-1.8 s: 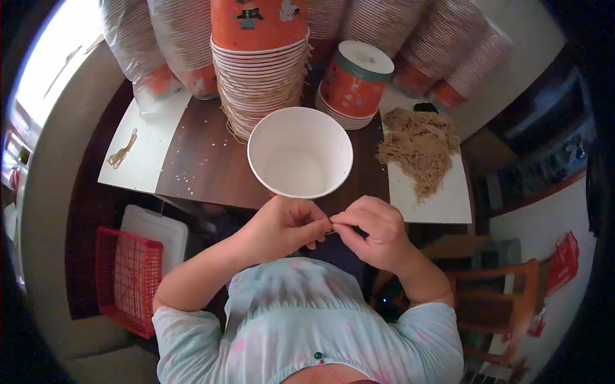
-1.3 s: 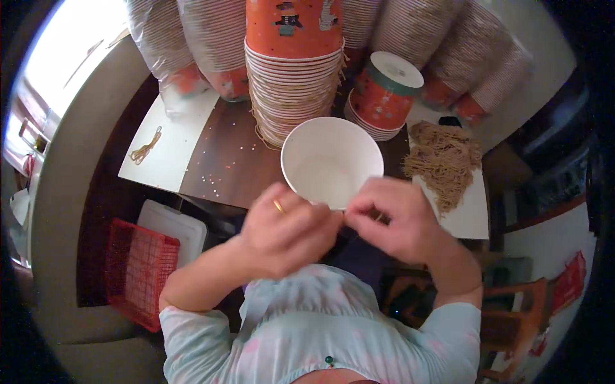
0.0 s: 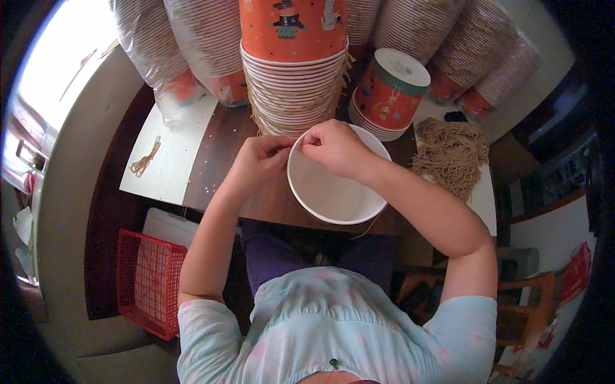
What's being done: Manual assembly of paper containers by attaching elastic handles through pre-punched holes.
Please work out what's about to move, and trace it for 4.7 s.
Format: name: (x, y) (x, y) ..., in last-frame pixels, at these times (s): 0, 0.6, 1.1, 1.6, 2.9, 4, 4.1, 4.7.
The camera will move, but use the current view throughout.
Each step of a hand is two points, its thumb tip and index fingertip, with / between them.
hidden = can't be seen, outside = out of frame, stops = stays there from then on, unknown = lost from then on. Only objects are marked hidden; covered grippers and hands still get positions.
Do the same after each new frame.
orange paper bucket with white interior: (339, 178) (356, 185) (365, 183) (369, 186) (369, 186) (366, 184) stops
tan elastic handle cord: (366, 230) (313, 175) (321, 182) (334, 177) (335, 185) (317, 178) stops
left hand: (292, 150)/(299, 143) (303, 171)/(306, 171) (310, 182)/(311, 180) (322, 179)/(323, 175) (327, 195)/(327, 185) (305, 185)/(307, 174) stops
right hand: (306, 147)/(312, 152) (314, 170)/(316, 178) (321, 179)/(321, 185) (343, 177)/(342, 173) (341, 186)/(343, 182) (327, 180)/(324, 179) stops

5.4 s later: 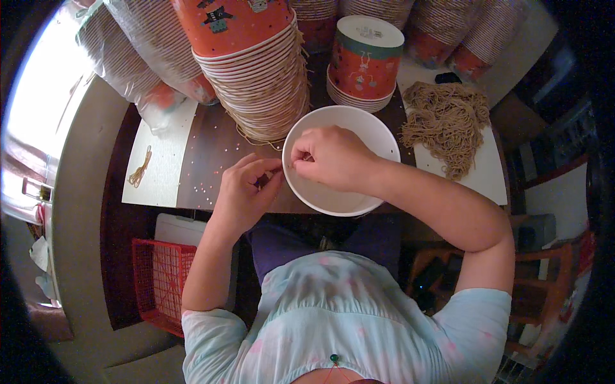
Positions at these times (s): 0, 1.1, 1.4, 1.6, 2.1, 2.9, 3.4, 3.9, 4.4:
orange paper bucket with white interior: (341, 163) (340, 164) (340, 164) (340, 164) (340, 164) (341, 162) (343, 163) (337, 142) (327, 133)
tan elastic handle cord: (292, 167) (292, 171) (295, 172) (293, 171) (292, 168) (289, 164) (288, 167) (295, 187) (325, 195)
left hand: (279, 175)/(280, 163) (284, 168)/(288, 172) (286, 169)/(290, 171) (286, 171)/(287, 171) (284, 175)/(285, 167) (276, 173)/(276, 163) (282, 174)/(280, 166) (280, 200)/(282, 200) (324, 222)/(326, 218)
right hand: (301, 166)/(301, 164) (303, 172)/(308, 167) (305, 174)/(310, 168) (304, 175)/(309, 167) (298, 169)/(299, 169) (299, 163)/(299, 163) (295, 168)/(295, 161) (332, 196)/(328, 155) (327, 201)/(321, 200)

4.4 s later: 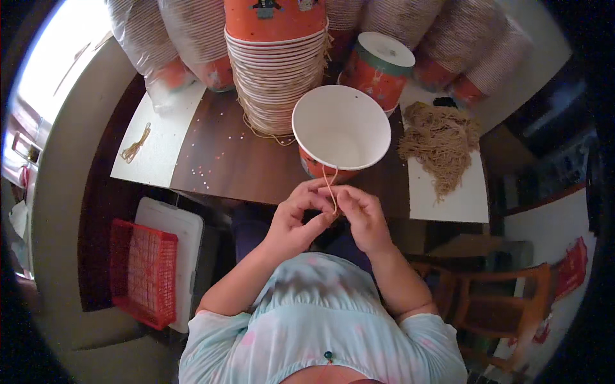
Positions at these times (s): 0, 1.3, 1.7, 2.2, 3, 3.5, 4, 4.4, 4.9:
orange paper bucket with white interior: (341, 132) (343, 137) (339, 136) (320, 133) (327, 131) stops
tan elastic handle cord: (331, 189) (317, 187) (311, 181) (304, 184) (315, 182) (313, 182) (314, 187) stops
left hand: (327, 214)/(329, 211) (323, 208)/(317, 196) (307, 192)/(309, 194) (297, 197)/(299, 198) (305, 185)/(307, 187) (304, 191)/(304, 189) (308, 198)/(309, 199) (306, 198)/(305, 197) (310, 190)/(313, 194)
right hand: (333, 195)/(326, 194) (332, 205)/(331, 195) (318, 189)/(319, 179) (313, 189)/(311, 181) (319, 192)/(322, 177) (316, 196)/(313, 187) (312, 195)/(307, 189) (315, 196)/(305, 189) (322, 194)/(312, 186)

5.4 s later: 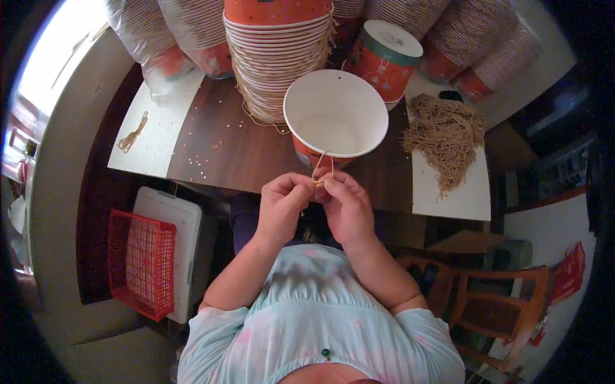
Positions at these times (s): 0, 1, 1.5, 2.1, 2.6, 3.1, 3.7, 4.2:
left hand: (308, 185)/(313, 186) (312, 192)/(310, 193) (315, 197)/(310, 179) (310, 190)/(309, 186) (311, 188)/(308, 182) (316, 194)/(316, 182) (317, 188)/(318, 183) (311, 182)/(313, 177)
right hand: (330, 180)/(321, 177) (333, 172)/(322, 177) (332, 174)/(322, 175) (332, 170)/(321, 167) (349, 180)/(351, 173) (331, 192)/(334, 186) (337, 194)/(337, 187) (349, 186)/(348, 179)

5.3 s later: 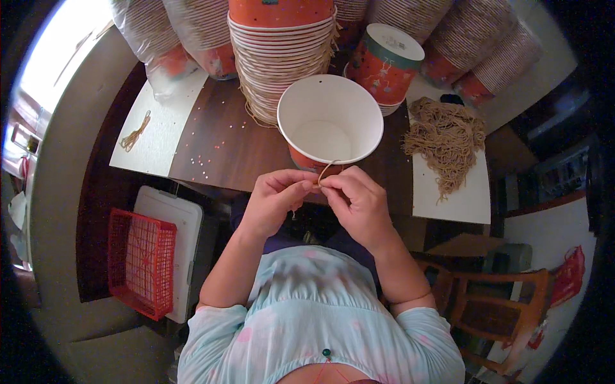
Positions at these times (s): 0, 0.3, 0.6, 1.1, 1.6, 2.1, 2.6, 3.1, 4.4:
orange paper bucket with white interior: (330, 124) (330, 124) (330, 124) (329, 124) (329, 123) (330, 123) (330, 124) (329, 126) (315, 133)
tan elastic handle cord: (320, 180) (317, 175) (321, 173) (321, 174) (318, 177) (316, 176) (318, 178) (310, 194) (336, 226)
left hand: (307, 183)/(315, 177) (316, 184)/(324, 183) (310, 181)/(319, 180) (316, 176)/(322, 183) (307, 183)/(310, 182) (311, 180)/(314, 183) (308, 187)/(312, 190) (299, 195)/(303, 199) (295, 327)/(308, 324)
right hand: (327, 190)/(330, 181) (327, 193)/(327, 181) (329, 191)/(328, 179) (332, 187)/(334, 179) (334, 188)/(334, 180) (333, 188)/(335, 180) (336, 184)/(339, 177) (333, 194)/(334, 186) (347, 180)/(348, 176)

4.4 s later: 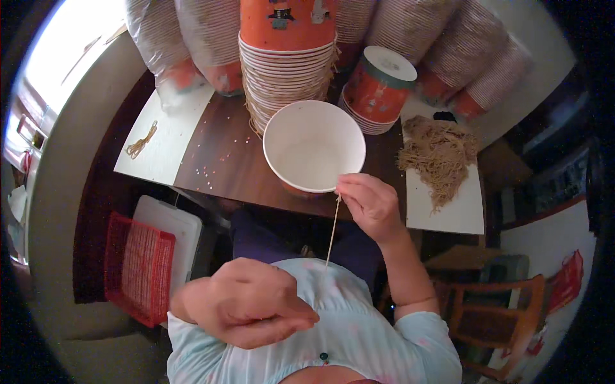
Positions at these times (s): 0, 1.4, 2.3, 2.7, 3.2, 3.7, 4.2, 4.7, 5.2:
orange paper bucket with white interior: (314, 149) (356, 151) (353, 146) (353, 146) (352, 147) (351, 149) (359, 155) (371, 156) (371, 156)
tan elastic handle cord: (333, 230) hidden (340, 179) (323, 131) (317, 131) (313, 129) (331, 157) (327, 165) (344, 145)
left hand: (296, 320)/(308, 317) (349, 153)/(349, 165) (331, 182)/(332, 180) (301, 128)/(305, 127) (304, 131)/(309, 127) (304, 132)/(312, 125) (295, 157)/(296, 158) (309, 154)/(314, 152) (332, 151)/(337, 150)
right hand: (344, 191)/(344, 188) (344, 173)/(330, 138) (346, 179)/(349, 172) (327, 132)/(329, 133) (325, 133)/(328, 135) (318, 132)/(322, 135) (338, 188)/(339, 160) (344, 167)/(344, 161) (356, 142)/(356, 140)

